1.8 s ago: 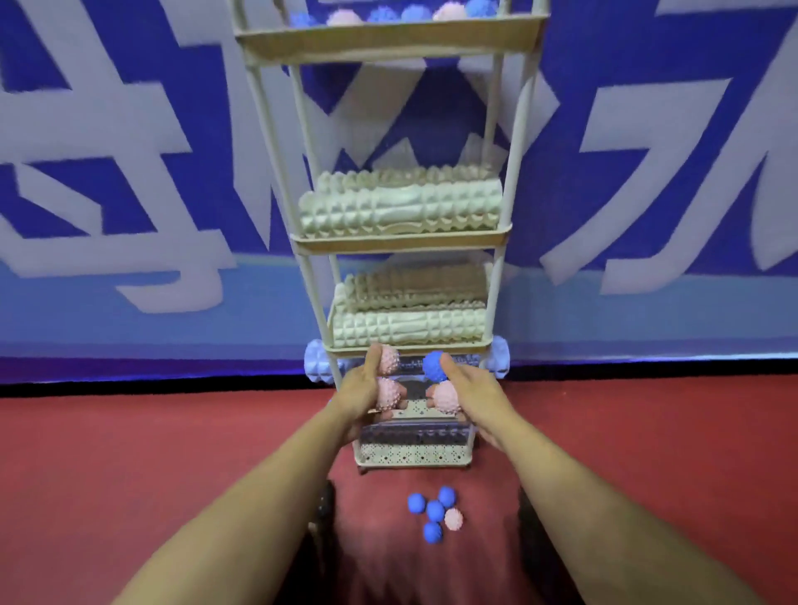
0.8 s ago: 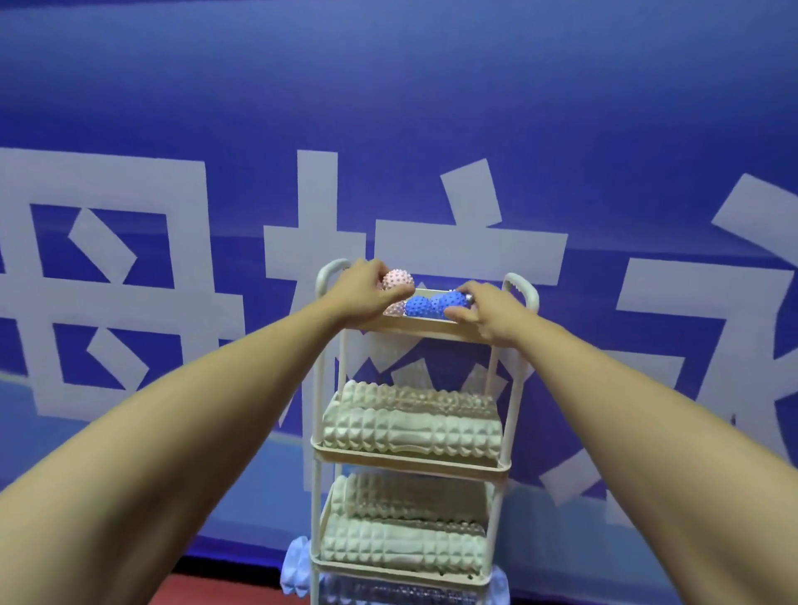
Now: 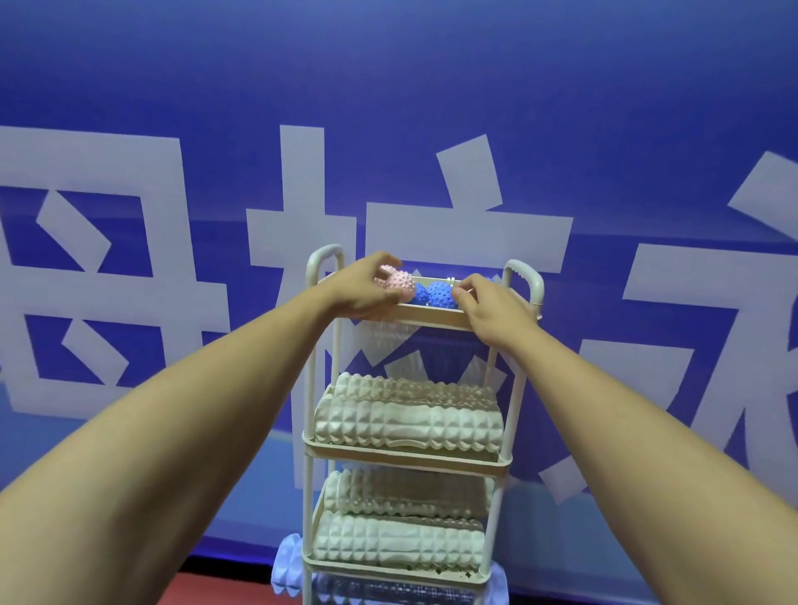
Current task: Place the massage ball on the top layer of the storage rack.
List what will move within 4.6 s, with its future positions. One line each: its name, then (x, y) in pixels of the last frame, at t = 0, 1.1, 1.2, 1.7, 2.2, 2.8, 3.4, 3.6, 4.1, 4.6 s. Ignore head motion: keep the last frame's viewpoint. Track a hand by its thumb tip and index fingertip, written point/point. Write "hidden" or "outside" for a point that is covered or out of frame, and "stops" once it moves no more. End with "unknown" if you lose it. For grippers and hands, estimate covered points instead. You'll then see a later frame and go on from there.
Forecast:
pink spiky massage ball: (400, 283) (406, 299) stops
left hand: (412, 293)/(400, 268) (389, 477)/(384, 452) (391, 534)/(385, 503) outside outside outside outside outside outside outside
right hand: (459, 286)/(462, 290) (412, 494)/(413, 463) (408, 556)/(413, 520) outside outside outside outside outside outside outside

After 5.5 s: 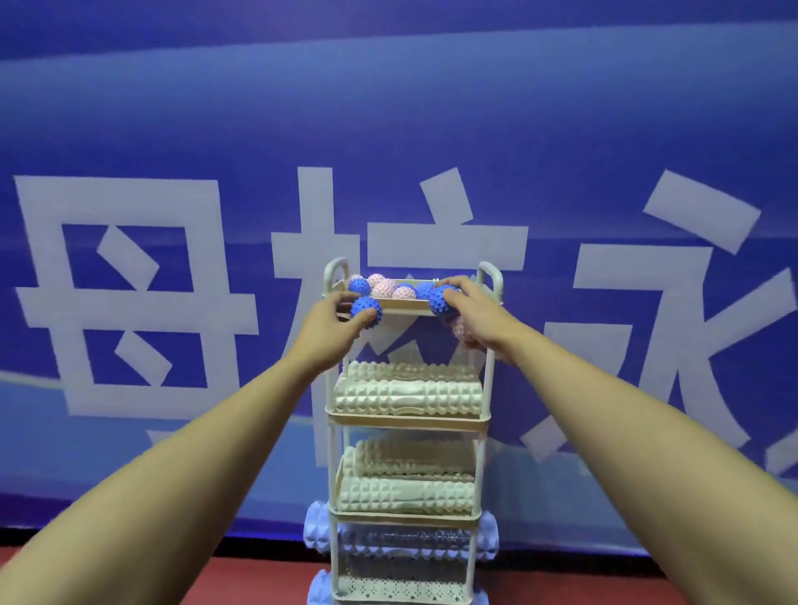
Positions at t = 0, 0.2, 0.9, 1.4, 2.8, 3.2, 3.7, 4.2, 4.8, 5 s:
blue spiky massage ball: (365, 312) (376, 279) hidden hidden (357, 289) stops
pink spiky massage ball: (461, 328) hidden hidden hidden (446, 292) stops
blue spiky massage ball: (443, 299) (442, 269) (436, 268) (409, 277) (418, 282) stops
left hand: (375, 307)/(364, 295) (383, 277)/(371, 264) (379, 276)/(369, 264) (392, 290)/(384, 279) (401, 308)/(397, 294) (401, 484)/(391, 476) outside outside outside outside
right hand: (447, 294)/(436, 292) (445, 260)/(432, 259) (432, 266)/(439, 259) (412, 267)/(417, 259) (429, 303)/(425, 298) (436, 475)/(439, 460) outside outside outside outside

